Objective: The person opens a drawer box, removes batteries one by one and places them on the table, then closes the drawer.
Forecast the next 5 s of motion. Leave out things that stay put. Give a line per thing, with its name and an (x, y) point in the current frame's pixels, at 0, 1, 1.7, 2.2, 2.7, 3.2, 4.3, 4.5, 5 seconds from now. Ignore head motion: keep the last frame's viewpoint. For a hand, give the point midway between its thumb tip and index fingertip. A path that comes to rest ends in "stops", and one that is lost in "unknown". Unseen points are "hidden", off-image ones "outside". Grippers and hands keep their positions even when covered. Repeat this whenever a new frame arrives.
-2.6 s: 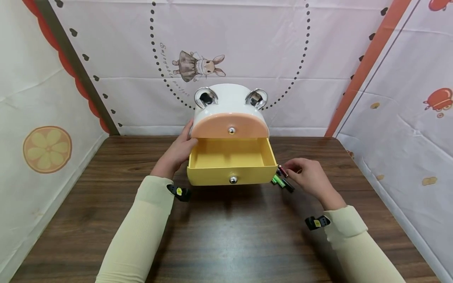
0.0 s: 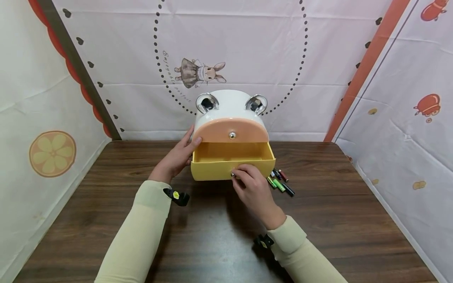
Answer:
yellow drawer: (233, 166) (231, 154) (231, 151) stops
right hand: (229, 176) (226, 159) (226, 154) (227, 153) (227, 153) (230, 158) (226, 166) stops

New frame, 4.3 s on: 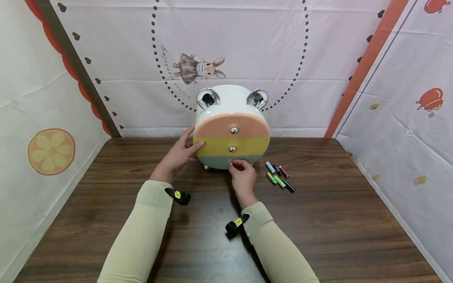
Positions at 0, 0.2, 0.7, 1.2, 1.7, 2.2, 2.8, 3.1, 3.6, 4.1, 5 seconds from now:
pale green drawer: (229, 162) (229, 162) (229, 162) (231, 166) (231, 170) (232, 174) stops
left hand: (195, 132) (195, 132) (194, 134) (194, 135) (195, 142) (196, 144) (196, 147) stops
right hand: (227, 163) (225, 164) (225, 164) (226, 171) (228, 178) (229, 184) (229, 187) (230, 187) (234, 181) unknown

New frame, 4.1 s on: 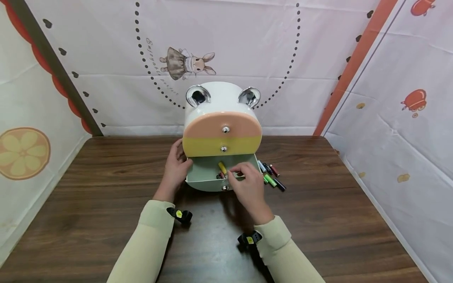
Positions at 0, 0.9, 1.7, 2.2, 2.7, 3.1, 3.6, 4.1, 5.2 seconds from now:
yellow battery: (223, 168) (223, 166) (221, 167) (223, 169) (225, 172) (227, 174) (225, 175) (225, 178) (235, 169)

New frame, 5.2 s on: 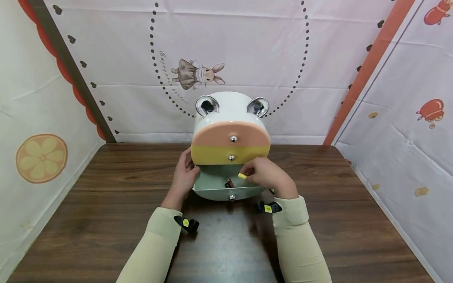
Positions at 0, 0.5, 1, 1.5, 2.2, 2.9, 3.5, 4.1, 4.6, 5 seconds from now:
yellow battery: (243, 177) (256, 173) (267, 173) (280, 174) (286, 182) (287, 187) stops
right hand: (241, 178) (253, 175) (265, 174) (279, 176) (287, 184) (288, 188) (288, 189) (288, 185) (278, 175) (271, 169)

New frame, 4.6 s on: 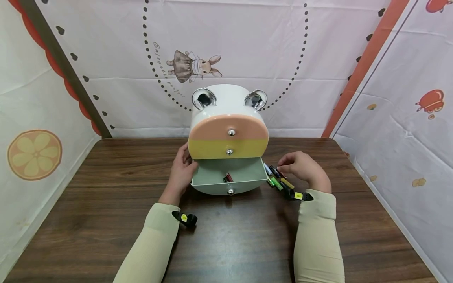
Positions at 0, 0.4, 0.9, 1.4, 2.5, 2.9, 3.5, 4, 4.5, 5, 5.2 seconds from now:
red battery: (229, 177) (229, 177) (229, 177) (229, 177) (229, 177) (229, 177) (229, 178) (230, 179) (233, 177) (239, 173) (241, 172)
right hand: (277, 169) (269, 163) (261, 162) (248, 163) (234, 172) (233, 177) (229, 180) (234, 172) (237, 174) unknown

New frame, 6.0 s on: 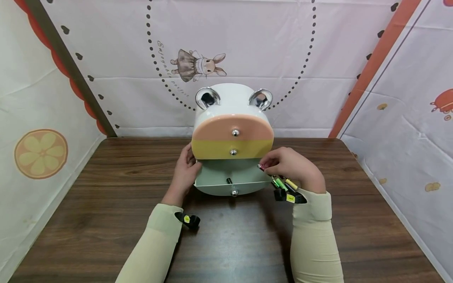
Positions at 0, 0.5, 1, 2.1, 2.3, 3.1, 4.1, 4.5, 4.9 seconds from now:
red battery: (262, 167) (272, 164) (284, 164) (290, 169) (291, 171) (293, 175) stops
right hand: (260, 170) (271, 166) (283, 165) (289, 170) (290, 173) (292, 176) (290, 167) (284, 163) (273, 161)

